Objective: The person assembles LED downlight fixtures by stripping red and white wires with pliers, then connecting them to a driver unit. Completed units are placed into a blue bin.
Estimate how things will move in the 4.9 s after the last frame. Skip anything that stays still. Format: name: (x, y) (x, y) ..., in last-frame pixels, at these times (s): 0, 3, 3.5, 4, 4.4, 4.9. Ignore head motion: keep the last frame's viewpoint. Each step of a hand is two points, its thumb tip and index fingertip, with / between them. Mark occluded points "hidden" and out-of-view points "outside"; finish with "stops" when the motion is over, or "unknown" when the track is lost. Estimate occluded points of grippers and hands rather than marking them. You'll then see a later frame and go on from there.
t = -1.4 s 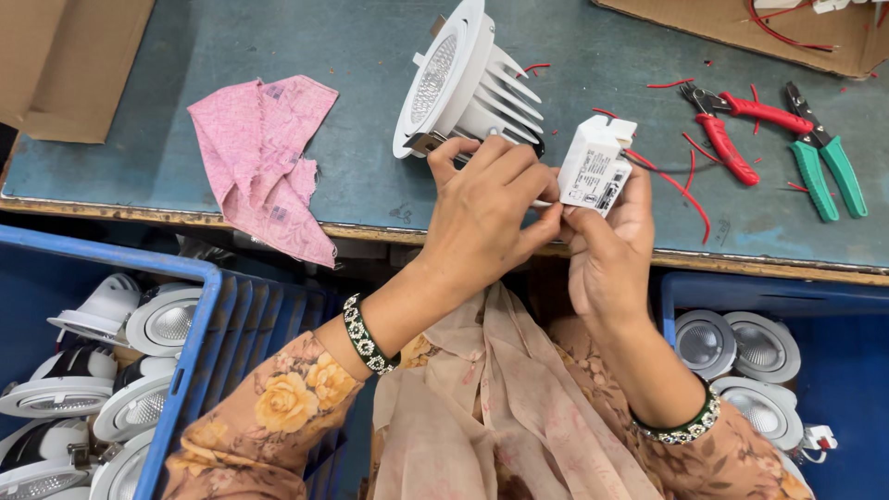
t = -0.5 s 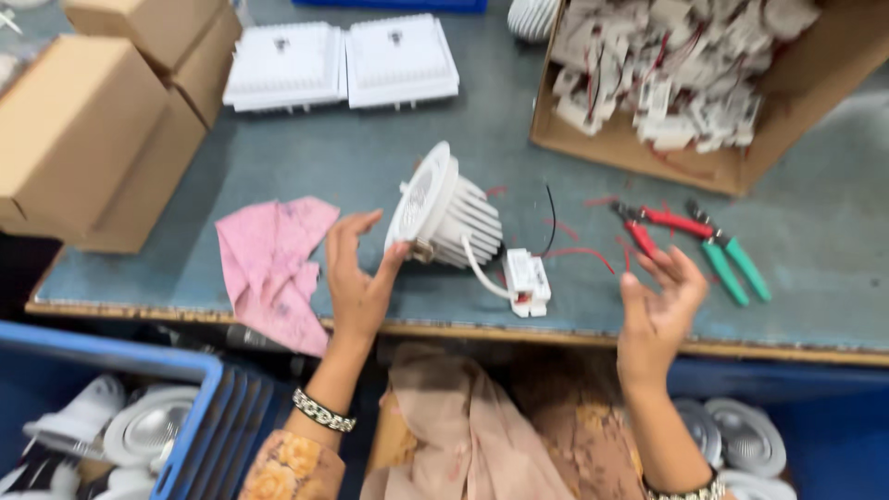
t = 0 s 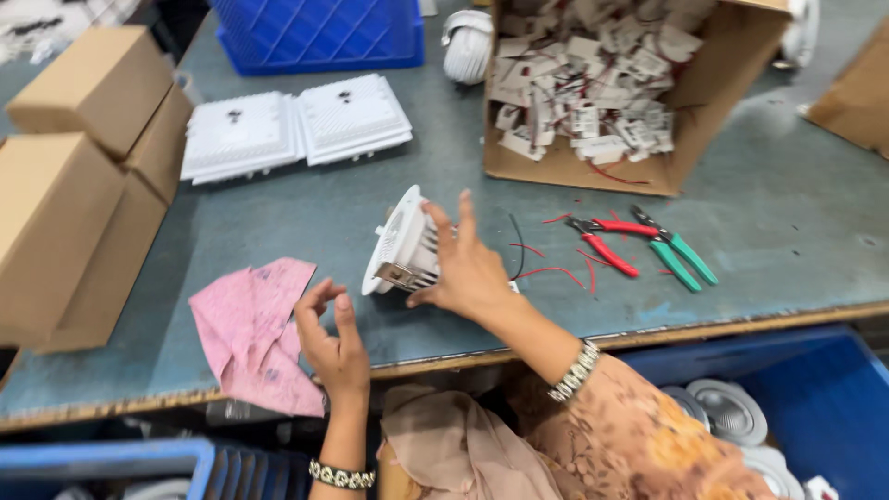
white finned LED downlight: (407, 247) (809, 421) (812, 448) stops
right hand: (412, 309)/(431, 202) (783, 450)/(855, 433) (794, 458)/(847, 451) (833, 480)/(829, 472) (671, 346)/(723, 346) (482, 366)/(504, 337)

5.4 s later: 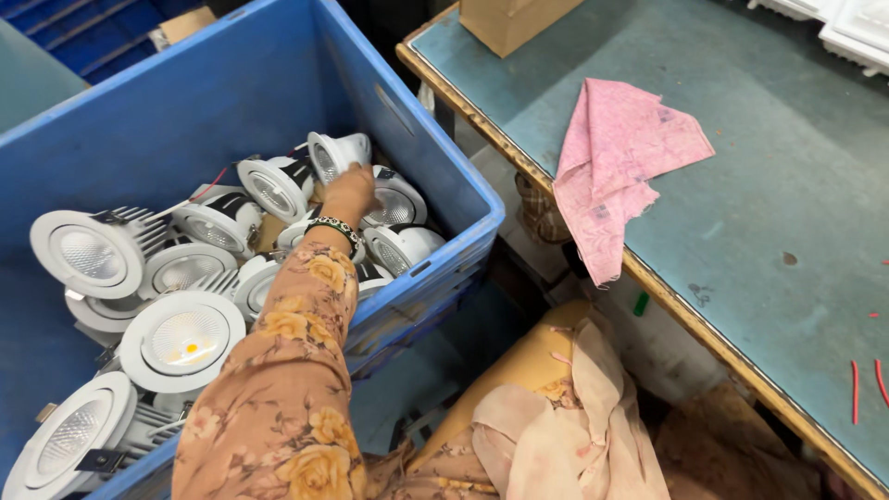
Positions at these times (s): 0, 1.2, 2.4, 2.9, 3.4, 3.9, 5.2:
white LED downlight with spring clips: (338, 156) outside (756, 90) (815, 179) (785, 204) (811, 204) (783, 205)
left hand: (381, 206)/(368, 173) (807, 186)/(800, 173) outside outside outside outside outside
right hand: (820, 383)/(863, 390) outside outside outside outside outside outside

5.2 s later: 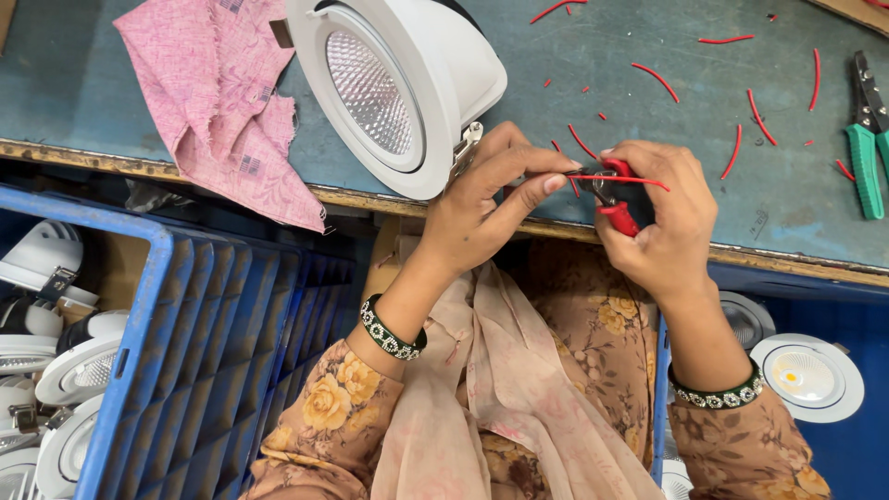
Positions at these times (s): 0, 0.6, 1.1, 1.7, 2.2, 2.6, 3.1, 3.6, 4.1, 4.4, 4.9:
white LED downlight with spring clips: (393, 86) (391, 86) (388, 88) (390, 86) (393, 85) (391, 81) (392, 74) (397, 71) (400, 71) (398, 69) (398, 81)
left hand: (559, 184)/(568, 166) (555, 185)/(563, 166) (550, 179)/(558, 160) (546, 173)/(552, 153) (552, 175)/(558, 156) (549, 175)/(557, 155) (549, 173)/(556, 153) stops
right hand: (603, 194)/(616, 159) (608, 198)/(614, 173) (593, 213)/(600, 170) (594, 208)/(602, 163) (597, 209)/(601, 168) (599, 217)/(597, 182) (604, 230)/(592, 186) (606, 225)/(589, 184) (605, 220)/(590, 177) (603, 223)/(590, 181) (607, 204)/(594, 182)

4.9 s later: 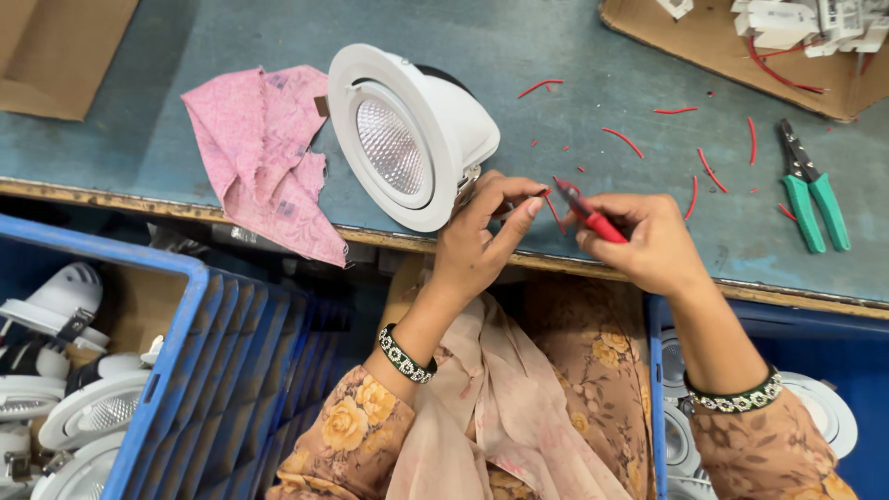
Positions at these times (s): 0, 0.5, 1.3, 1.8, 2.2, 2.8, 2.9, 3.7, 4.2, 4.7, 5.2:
white LED downlight with spring clips: (410, 136) (402, 142) (415, 138) (431, 149) (430, 147) (450, 120) (447, 120) (450, 107) stops
red-handled wire cutters: (590, 217) (728, 145) (713, 147) stops
green-handled wire stripper: (807, 185) (807, 185) (807, 185) (807, 185) (786, 167) (844, 190) (814, 171) (605, 176) (597, 174) (607, 183) (607, 192)
left hand: (536, 204)/(538, 189) (540, 206)/(538, 193) (552, 209)/(551, 197) (594, 190)/(587, 185) (585, 186)/(573, 181) (579, 189)/(566, 177) (577, 188)/(565, 175) (553, 173)/(559, 164) stops
right hand: (587, 238)/(575, 220) (620, 174)/(650, 136) (576, 202)/(575, 198) (608, 188)/(603, 187) (779, 182)/(834, 158) outside/(869, 173) (828, 168)/(821, 169) (623, 207)/(607, 153) (614, 201)/(597, 151) (593, 203)/(611, 185) (607, 200)/(638, 213)

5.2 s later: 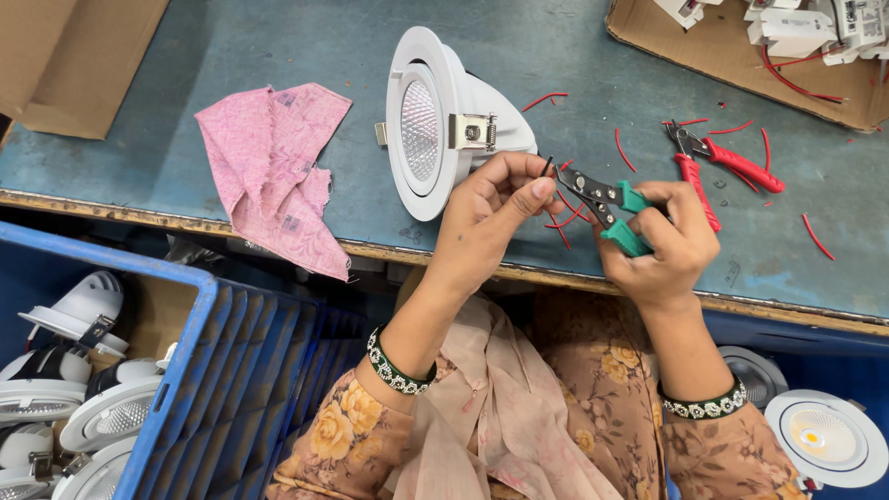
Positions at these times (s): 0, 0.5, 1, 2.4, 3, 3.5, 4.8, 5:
green-handled wire stripper: (613, 208) (620, 206) (601, 227) (671, 158) (659, 208) (612, 207) (598, 204) (599, 202)
left hand: (542, 184)/(551, 176) (568, 182)/(555, 179) (563, 184)/(560, 182) (583, 219)/(584, 198) (569, 217)/(564, 226) (559, 219)/(555, 217) (548, 221)/(548, 221) (548, 223)/(548, 223)
right hand: (607, 216)/(637, 228) (603, 214)/(623, 215) (590, 253)/(582, 263) (604, 211)/(606, 203) (639, 212)/(642, 209) (633, 227)/(601, 191) (615, 219)/(587, 192) (622, 215)/(584, 181)

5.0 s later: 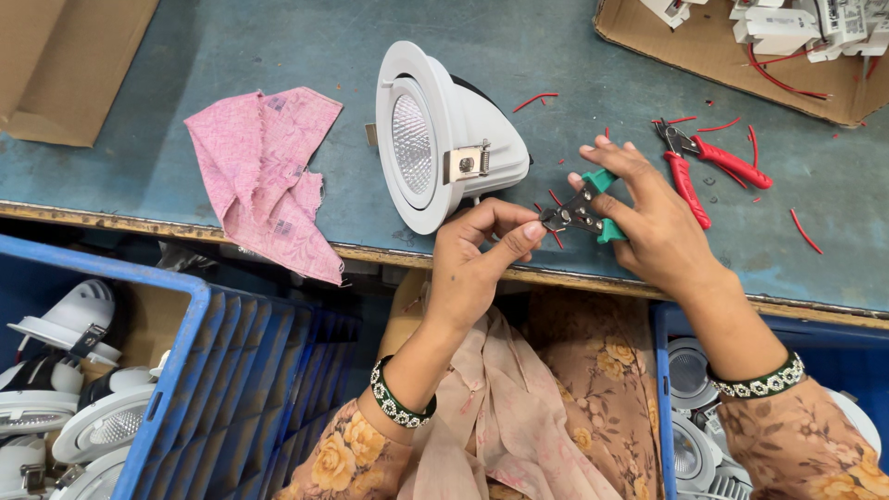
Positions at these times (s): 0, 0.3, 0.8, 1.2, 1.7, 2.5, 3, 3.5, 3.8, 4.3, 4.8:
white LED downlight with spring clips: (444, 136) (444, 137) (445, 133) (439, 136) (437, 139) (451, 136) (458, 139) (458, 137) (450, 142) (449, 149) (448, 156)
green-handled wire stripper: (586, 207) (586, 213) (602, 226) (601, 231) (660, 195) (650, 191) stops
left hand: (536, 229)/(536, 228) (535, 227)/(535, 228) (542, 226)/(538, 231) (550, 229)/(548, 240) (547, 216)/(556, 222) (572, 231)/(571, 231) (573, 237)/(570, 222) (559, 222)/(548, 215) (558, 226)/(548, 216) (553, 229)/(547, 218) (554, 233)/(547, 224)
right hand: (611, 218)/(571, 185) (592, 233)/(597, 213) (589, 235)/(629, 231) (599, 250)/(609, 238) (657, 229)/(631, 256) (581, 232)/(589, 216) (590, 224)/(592, 220) (635, 222)/(667, 183) (631, 228)/(654, 205) (664, 211)/(684, 194) (703, 194)/(730, 174)

